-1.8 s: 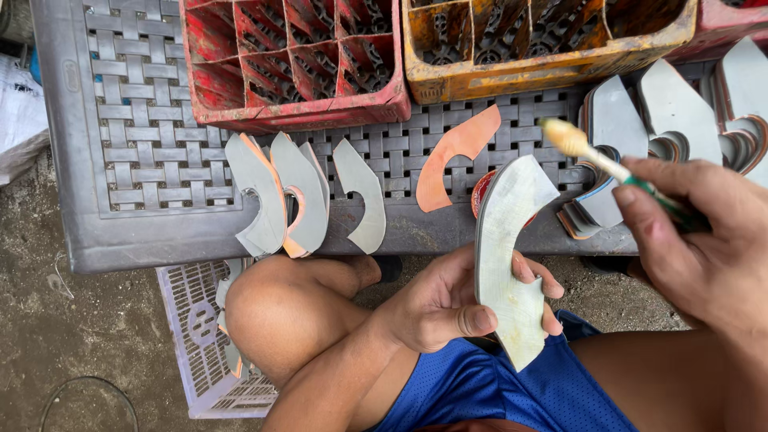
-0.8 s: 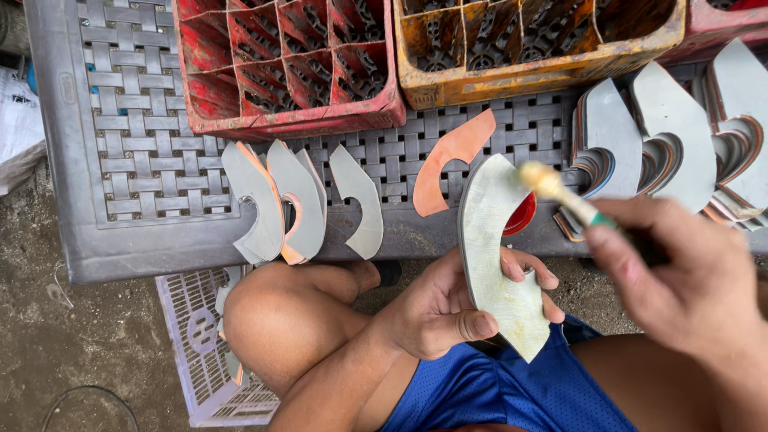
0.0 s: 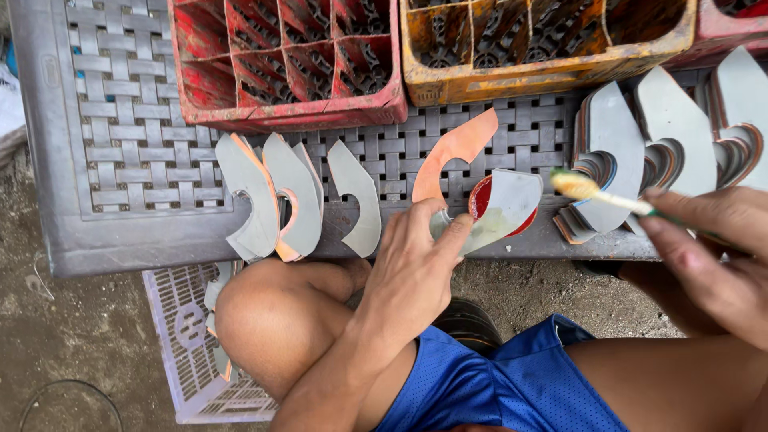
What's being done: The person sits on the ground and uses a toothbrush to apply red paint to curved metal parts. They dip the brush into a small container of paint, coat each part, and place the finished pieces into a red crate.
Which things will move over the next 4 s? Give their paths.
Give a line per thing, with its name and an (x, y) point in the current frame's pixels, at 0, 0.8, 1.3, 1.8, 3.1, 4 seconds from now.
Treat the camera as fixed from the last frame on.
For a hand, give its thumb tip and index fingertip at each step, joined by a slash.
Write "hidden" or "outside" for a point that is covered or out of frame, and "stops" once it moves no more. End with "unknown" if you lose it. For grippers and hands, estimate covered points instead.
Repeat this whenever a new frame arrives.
toothbrush with green and white handle: (642, 209) (588, 224) (627, 185) (602, 225) (661, 163) (743, 133)
pale grey curved piece stack: (494, 218) (505, 226) (505, 224) (493, 214) (501, 222) (497, 200)
left hand: (457, 259)/(470, 218) (443, 252)/(472, 218) (439, 250)/(472, 217) (444, 250)/(460, 212) (439, 248)/(465, 217) (467, 259)/(467, 209)
right hand: (643, 235)/(647, 204) (601, 238)/(599, 213) (624, 223)/(627, 191) (618, 239)/(617, 206) (651, 181)/(678, 128) (647, 193)/(652, 163)

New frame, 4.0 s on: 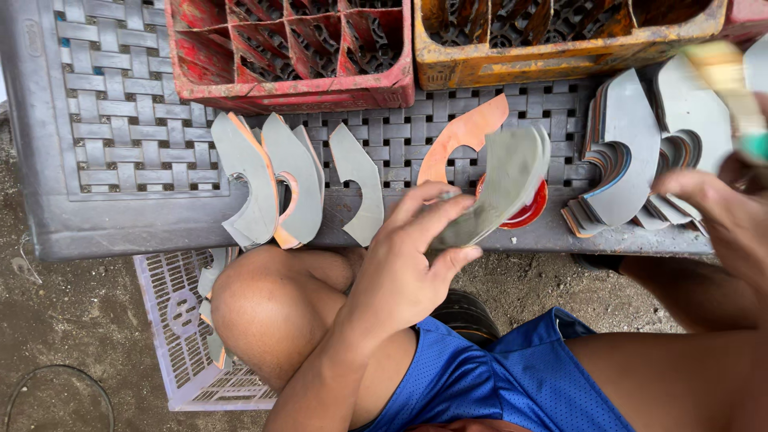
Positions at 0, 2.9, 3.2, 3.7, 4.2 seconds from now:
toothbrush with green and white handle: (749, 130) outside outside (584, 64) (549, 196)
pale grey curved piece stack: (502, 192) outside stops
left hand: (471, 252)/(472, 200) (464, 299)/(500, 270) (456, 304)/(495, 259) (416, 216)/(393, 200) (437, 186)/(408, 161)
right hand: (650, 188)/(655, 158) outside outside (542, 102)/(569, 47) (561, 224)/(567, 196)

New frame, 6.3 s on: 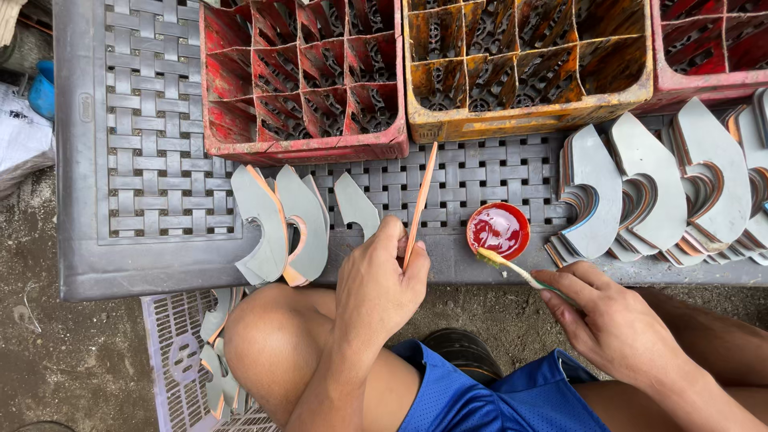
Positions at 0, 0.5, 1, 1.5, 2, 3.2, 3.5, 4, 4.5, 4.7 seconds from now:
toothbrush with green and white handle: (534, 282) (638, 266) (549, 218) (521, 239) (557, 217) (534, 239) (514, 270) (535, 245) (512, 259) (541, 240)
orange curved piece: (421, 202) (411, 194) (475, 216) (475, 216) (482, 217) (480, 225) (482, 226) (477, 229) (475, 226) (467, 220)
left hand: (421, 242)/(403, 249) (410, 228)/(403, 212) (460, 259)/(472, 242) (463, 262)/(471, 240) (463, 268)/(469, 242) (419, 275)/(454, 259) (393, 287)/(450, 263) (395, 288)/(453, 264) (394, 285)/(452, 259) (391, 271)/(447, 254)
right hand: (545, 300)/(538, 269) (675, 280)/(625, 246) (559, 237)/(557, 210) (539, 259)/(529, 223) (571, 239)/(568, 207) (551, 265)/(544, 233) (551, 301)/(518, 267) (556, 267)/(542, 227) (547, 290)/(523, 251) (553, 260)/(545, 220)

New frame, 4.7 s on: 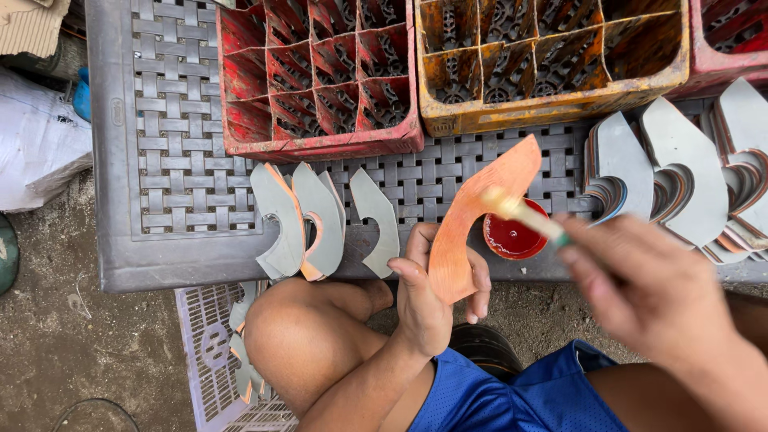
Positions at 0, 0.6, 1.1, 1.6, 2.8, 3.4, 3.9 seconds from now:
toothbrush with green and white handle: (554, 232) (568, 223) (684, 200) (570, 268) (539, 242) (587, 224) (564, 237)
orange curved piece: (468, 214) (475, 206) (516, 226) (514, 230) (501, 219) (520, 229) (490, 224)
left hand: (392, 265)/(455, 246) (403, 255)/(457, 241) (504, 288)/(476, 237) (500, 283)/(468, 254) (492, 268)/(462, 249) (494, 279)/(464, 254) (499, 293)/(445, 245)
right hand: (567, 253)/(559, 211) (577, 240)/(575, 203) (687, 209)/(713, 154) (615, 291)/(578, 256) (562, 272)/(553, 238) (608, 250)/(598, 214) (596, 270)/(579, 234)

